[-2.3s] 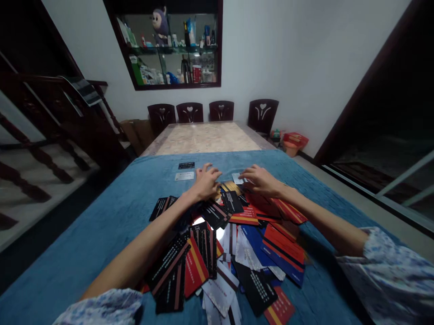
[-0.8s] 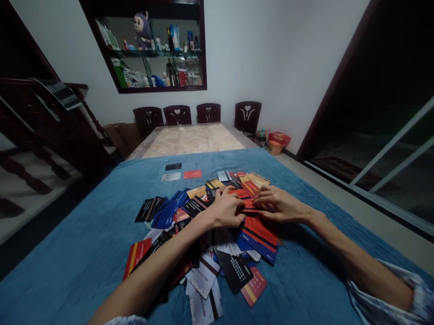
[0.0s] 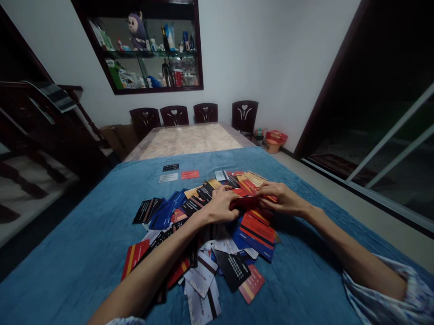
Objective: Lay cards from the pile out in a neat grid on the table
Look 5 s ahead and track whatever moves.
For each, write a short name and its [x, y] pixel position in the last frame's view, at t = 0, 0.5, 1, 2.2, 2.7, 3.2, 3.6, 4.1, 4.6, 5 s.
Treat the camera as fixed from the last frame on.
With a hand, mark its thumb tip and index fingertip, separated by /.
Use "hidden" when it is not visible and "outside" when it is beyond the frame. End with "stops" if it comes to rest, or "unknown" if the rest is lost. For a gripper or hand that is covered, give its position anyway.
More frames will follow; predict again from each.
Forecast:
bright red card: [247, 200] [248, 199] [247, 197] [229, 186] [211, 181] [197, 176] [191, 174] stops
left hand: [235, 213]/[241, 210] [235, 205]/[241, 203] [235, 202]/[247, 194] [217, 193]/[223, 179] [201, 191]/[205, 178] [189, 185]/[192, 176] [184, 183]/[187, 176] [183, 182]/[185, 178] stops
right hand: [259, 198]/[255, 202] [260, 199]/[255, 201] [255, 197]/[248, 196] [236, 192]/[232, 175] [218, 188]/[214, 174] [206, 183]/[204, 173] [200, 180]/[200, 174] stops

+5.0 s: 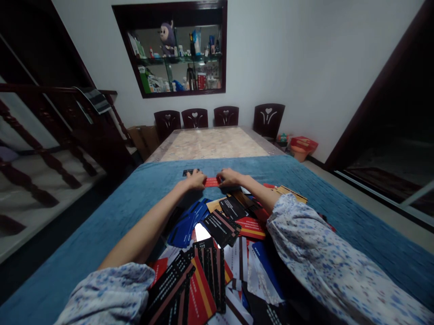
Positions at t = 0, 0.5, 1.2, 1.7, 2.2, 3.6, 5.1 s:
pile of assorted cards: [227, 256] [227, 256] [227, 256] [227, 256] [227, 256] [238, 257] [241, 258]
left hand: [202, 188]/[205, 186] [202, 188]/[204, 186] [203, 186]/[205, 185] [204, 186]/[206, 187] [204, 190]/[208, 188] [246, 270]/[234, 231] [171, 245]/[182, 243]
right hand: [219, 187]/[218, 181] [220, 187]/[219, 182] [219, 188]/[217, 177] [221, 186]/[220, 178] [226, 190]/[223, 182] [259, 239]/[245, 224] [222, 238]/[214, 236]

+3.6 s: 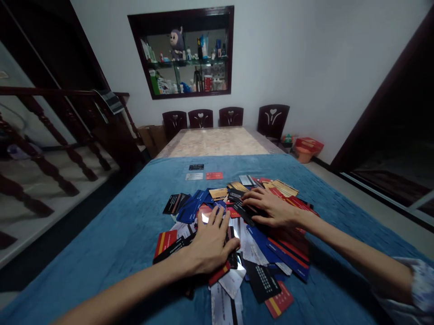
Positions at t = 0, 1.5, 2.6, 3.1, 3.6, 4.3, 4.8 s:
dark red card with gold stripes: hidden [190, 216] [194, 209] [193, 203] [194, 199] [195, 204] [196, 205]
left hand: [239, 240]/[232, 213] [180, 221]/[189, 221] [183, 214]/[193, 208] [179, 210]/[188, 207] [183, 208]/[189, 205] [186, 212]/[190, 196] [188, 213]/[191, 197]
right hand: [252, 219]/[241, 208] [221, 218]/[215, 216] [201, 208]/[197, 209] [203, 205]/[198, 206] [202, 199]/[199, 200] [198, 197]/[195, 199] [198, 199]/[196, 198]

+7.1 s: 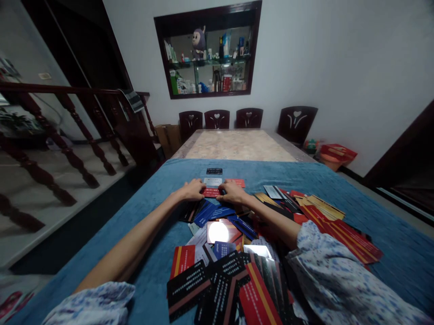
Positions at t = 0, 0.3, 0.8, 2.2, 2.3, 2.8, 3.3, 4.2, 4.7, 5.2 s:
blue card: [215, 212] [215, 212] [215, 212] [223, 216] [225, 216] [232, 216] [242, 218] [244, 216] [235, 208] [237, 205]
left hand: [202, 197]/[206, 193] [202, 196]/[205, 193] [202, 197]/[205, 193] [210, 205]/[215, 200] [214, 209]/[219, 203] [220, 216]/[224, 214] [222, 214]/[229, 214] [221, 209]/[228, 209] [220, 209]/[226, 202] [217, 206]/[221, 194]
right hand: [216, 199]/[220, 193] [216, 200]/[219, 193] [218, 198]/[219, 194] [230, 221]/[225, 212] [230, 220]/[224, 212] [230, 216]/[232, 218] [236, 205]/[236, 210] [236, 203]/[232, 198] [233, 214]/[233, 211] [238, 199]/[233, 200]

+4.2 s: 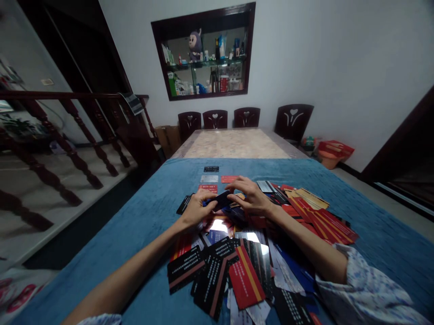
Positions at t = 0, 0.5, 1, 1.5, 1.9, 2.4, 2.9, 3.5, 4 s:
blue card: [222, 198] [219, 194] [220, 192] [224, 198] [222, 197] [221, 194] [227, 180] [229, 170] [228, 169]
left hand: [215, 202]/[222, 202] [215, 202]/[220, 196] [212, 200]/[216, 189] [212, 205]/[220, 189] [213, 205]/[218, 189] [213, 202]/[217, 187] [217, 188]/[222, 176] [221, 175]/[226, 167] [222, 174]/[224, 168]
right hand: [228, 195]/[225, 191] [226, 206]/[227, 204] [231, 193]/[227, 194] [231, 190]/[227, 192] [230, 195]/[226, 191] [230, 203]/[225, 186] [236, 189]/[231, 176] [238, 175]/[235, 168] [236, 174]/[232, 168]

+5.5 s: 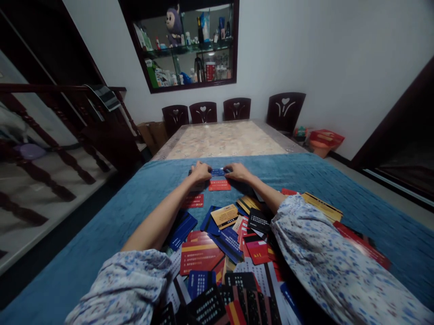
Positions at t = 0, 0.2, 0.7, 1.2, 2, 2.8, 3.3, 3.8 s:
pile of assorted cards: [232, 260] [232, 260] [232, 260] [240, 268] [251, 278] [253, 286] [259, 293] [266, 302]
left hand: [209, 178]/[212, 175] [209, 177]/[212, 175] [213, 176]/[216, 171] [226, 212]/[223, 214] [226, 268]/[221, 248] [216, 265]/[210, 248] [242, 257]/[249, 245] [274, 289]/[289, 280]
right hand: [226, 176]/[223, 170] [226, 175]/[223, 170] [229, 176]/[225, 172] [228, 204]/[231, 205] [231, 258]/[233, 248] [254, 201]/[248, 191] [278, 227]/[268, 212] [297, 244]/[287, 224]

